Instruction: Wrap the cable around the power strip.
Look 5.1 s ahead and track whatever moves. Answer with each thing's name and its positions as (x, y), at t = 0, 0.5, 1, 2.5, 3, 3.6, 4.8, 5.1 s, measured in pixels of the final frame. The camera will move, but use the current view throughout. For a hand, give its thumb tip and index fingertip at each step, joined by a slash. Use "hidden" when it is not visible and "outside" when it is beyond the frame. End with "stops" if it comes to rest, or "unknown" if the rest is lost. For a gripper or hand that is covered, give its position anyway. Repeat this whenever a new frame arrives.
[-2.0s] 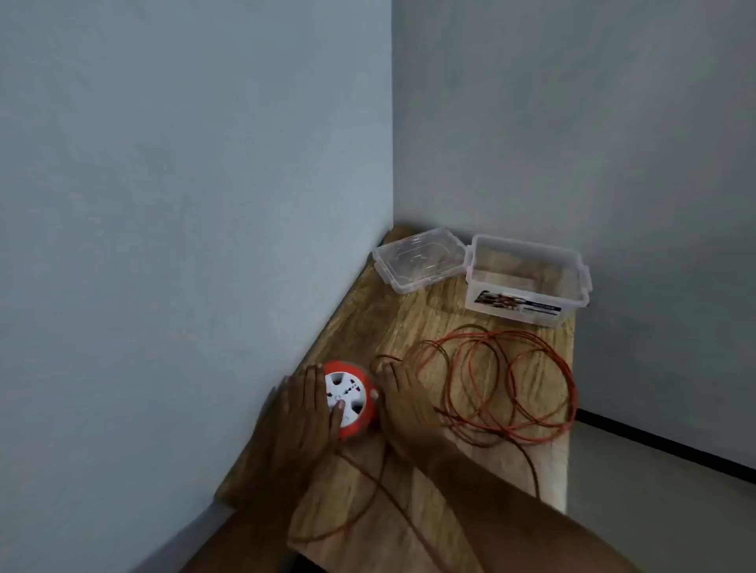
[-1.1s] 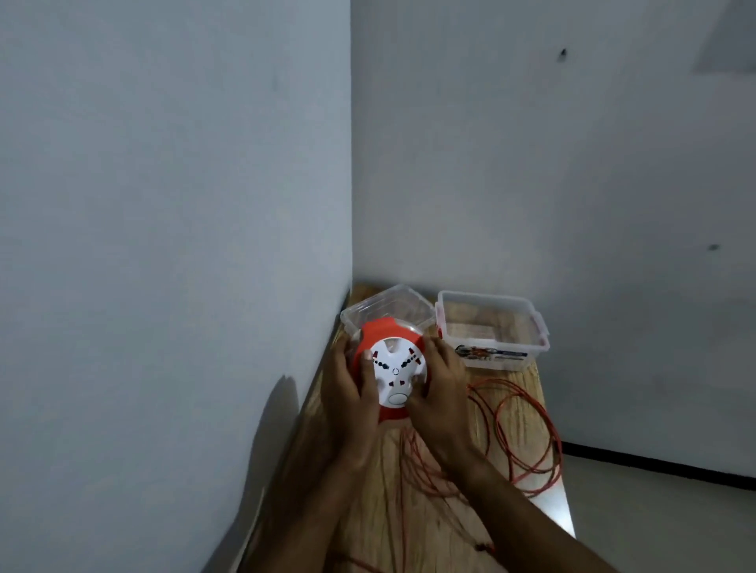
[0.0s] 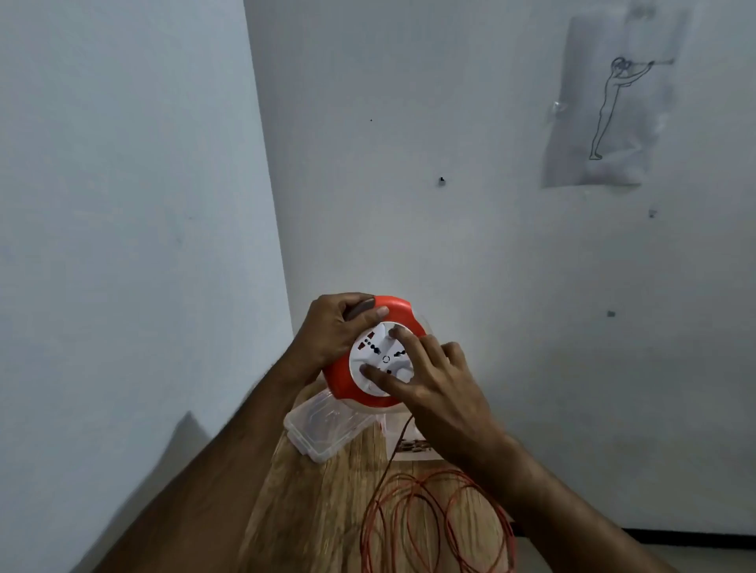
red and white extension cord reel: (384, 356) (385, 331) (393, 367) (397, 351) (390, 351) (400, 346) (395, 353) (397, 340)
left hand: (383, 307)/(383, 298) (397, 283)/(400, 281) (407, 326)/(407, 316) (398, 304)/(401, 302) (392, 303)/(398, 304) (400, 299)/(403, 294) (397, 305)/(402, 300) (396, 291)/(399, 286)
right hand: (403, 411)/(374, 357) (375, 357)/(384, 307) (408, 351)/(405, 369) (399, 339)/(407, 355) (411, 386)/(376, 345) (385, 333)/(424, 327) (388, 378)/(389, 330) (377, 327)/(421, 319)

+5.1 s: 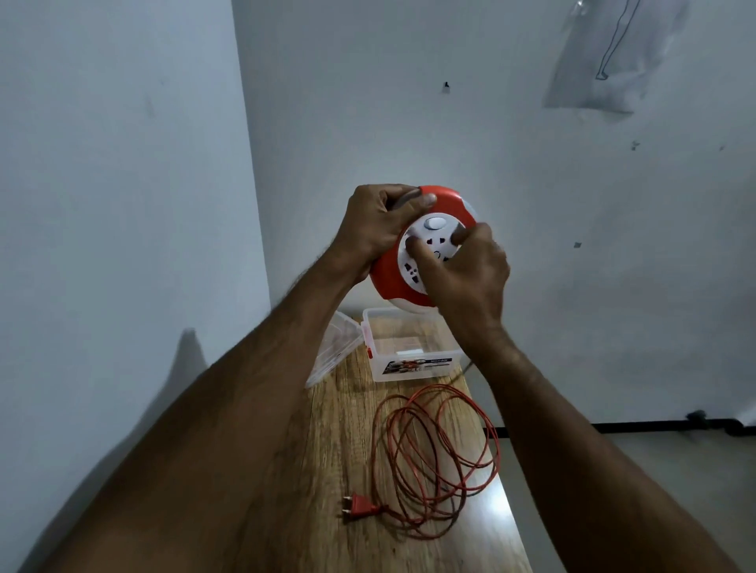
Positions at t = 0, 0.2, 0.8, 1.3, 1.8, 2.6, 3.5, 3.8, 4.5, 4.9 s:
red and white extension cord reel: (428, 249) (425, 255) (425, 255) (426, 262) (432, 271) (428, 273) (426, 271) (427, 278) (433, 279) (426, 273)
left hand: (431, 194)/(428, 192) (428, 203)/(425, 200) (423, 199)/(424, 200) (427, 206)/(428, 208) (439, 218)/(435, 216) (432, 220)/(430, 219) (428, 219)/(429, 220) (434, 225)/(434, 224) (442, 231)/(435, 222) (428, 223)/(427, 223)
right hand: (411, 234)/(451, 229) (429, 236)/(434, 257) (430, 294)/(413, 256) (415, 284)/(427, 234) (446, 253)/(441, 273) (427, 309)/(419, 259) (432, 282)/(441, 261) (436, 312)/(407, 268) (429, 261)/(449, 279) (448, 271)/(456, 272)

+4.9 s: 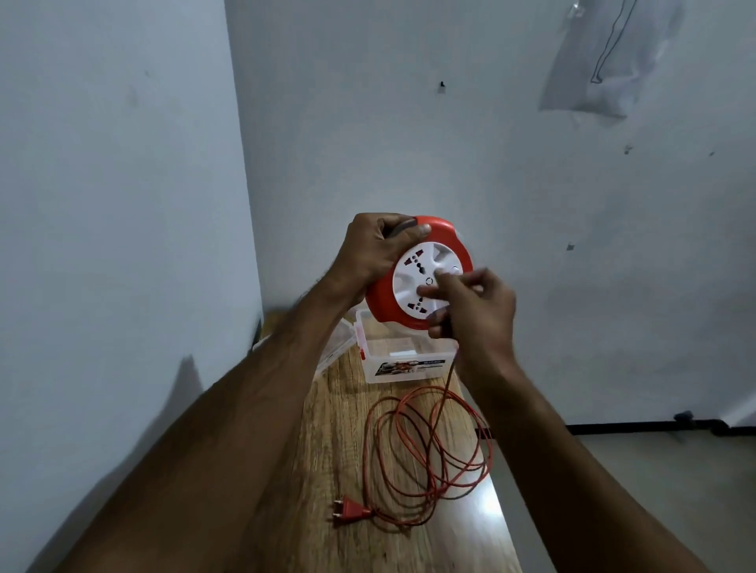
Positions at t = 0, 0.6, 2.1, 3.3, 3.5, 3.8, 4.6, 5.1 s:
red and white extension cord reel: (422, 275) (423, 282) (417, 284) (424, 278) (422, 280) (419, 285) (441, 290) (436, 283)
left hand: (424, 225)/(423, 225) (430, 231)/(429, 226) (423, 232)/(424, 231) (423, 226)/(425, 227) (424, 228)/(425, 226) (425, 234)/(426, 232) (449, 242)/(446, 234) (439, 226)/(440, 225)
right hand: (443, 273)/(452, 275) (426, 313)/(414, 266) (443, 324)/(401, 282) (425, 301)/(424, 275) (444, 324)/(410, 281) (442, 323)/(408, 282) (448, 272)/(444, 298) (458, 333)/(428, 288)

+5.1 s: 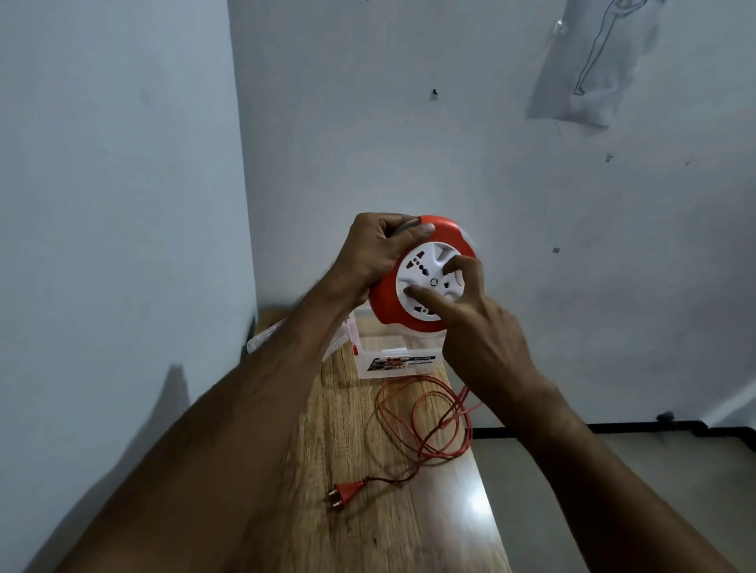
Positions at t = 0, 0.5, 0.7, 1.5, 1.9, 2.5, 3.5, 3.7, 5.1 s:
red and white extension cord reel: (426, 276) (433, 285) (440, 277) (425, 272) (429, 282) (428, 284) (425, 293) stops
left hand: (429, 223)/(431, 222) (443, 233)/(443, 228) (442, 220)/(443, 217) (425, 215)/(426, 214) (438, 228)/(436, 222) (439, 236)/(433, 227) (441, 240)/(443, 237) (445, 248)/(445, 241) (439, 245)/(440, 241)
right hand: (447, 324)/(419, 281) (431, 319)/(426, 265) (418, 280)/(454, 246) (443, 318)/(419, 277) (432, 321)/(422, 270) (440, 266)/(427, 289) (408, 305)/(432, 265) (414, 285)/(450, 282) (404, 304)/(434, 269)

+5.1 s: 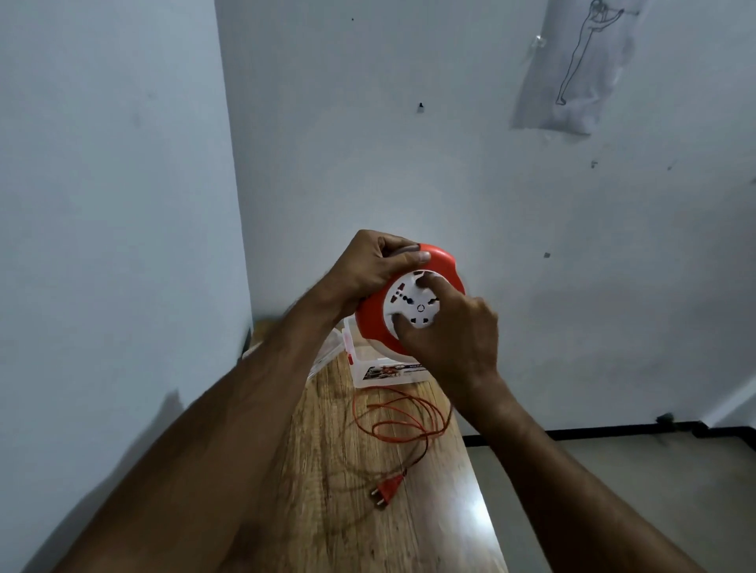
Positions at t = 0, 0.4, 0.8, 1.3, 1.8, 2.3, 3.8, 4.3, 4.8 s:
red and white extension cord reel: (413, 302) (423, 297) (416, 288) (419, 301) (422, 297) (420, 291) stops
left hand: (425, 252)/(426, 249) (435, 250)/(429, 240) (418, 238)/(420, 236) (429, 250)/(427, 243) (428, 246)/(425, 240) (424, 242)/(424, 240) (426, 240)/(424, 236) (425, 243)/(425, 238) (425, 240)/(424, 233)
right hand: (392, 311)/(421, 276) (427, 277)/(434, 302) (429, 309)/(432, 282) (419, 344)/(415, 293) (407, 293)/(445, 277) (425, 299)/(424, 303) (433, 291)/(428, 302) (434, 334)/(406, 284) (401, 300)/(431, 263)

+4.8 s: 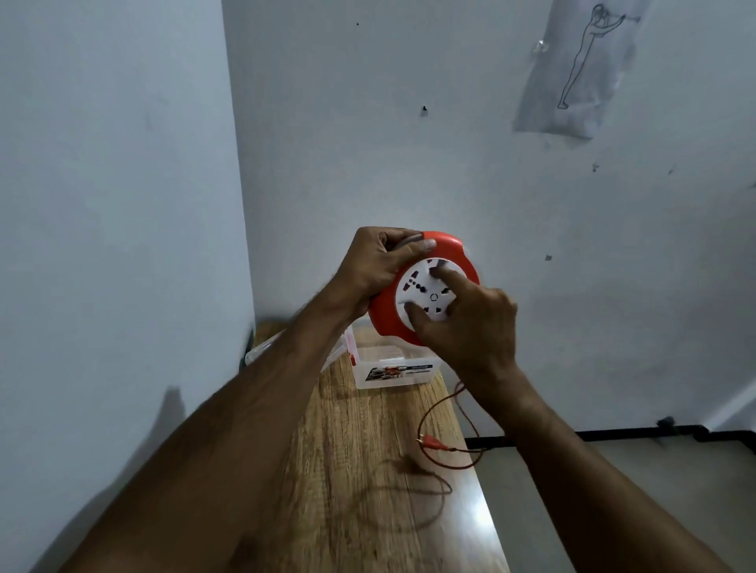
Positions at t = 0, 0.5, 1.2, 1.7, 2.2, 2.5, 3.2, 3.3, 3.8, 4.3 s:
left hand: (429, 241)/(428, 234) (442, 251)/(435, 242) (429, 237)/(428, 231) (432, 241)/(429, 234) (424, 241)/(422, 236) (415, 234)/(414, 230) (423, 249)/(423, 240) (425, 251)/(423, 241) (424, 247)/(422, 239) (428, 242)/(420, 231)
right hand: (405, 301)/(436, 264) (442, 279)/(430, 300) (436, 334)/(421, 292) (415, 285)/(453, 269) (428, 281)/(432, 297) (419, 322)/(412, 291) (428, 344)/(411, 302) (425, 350)/(411, 299) (401, 307)/(431, 271) (409, 288)/(448, 266)

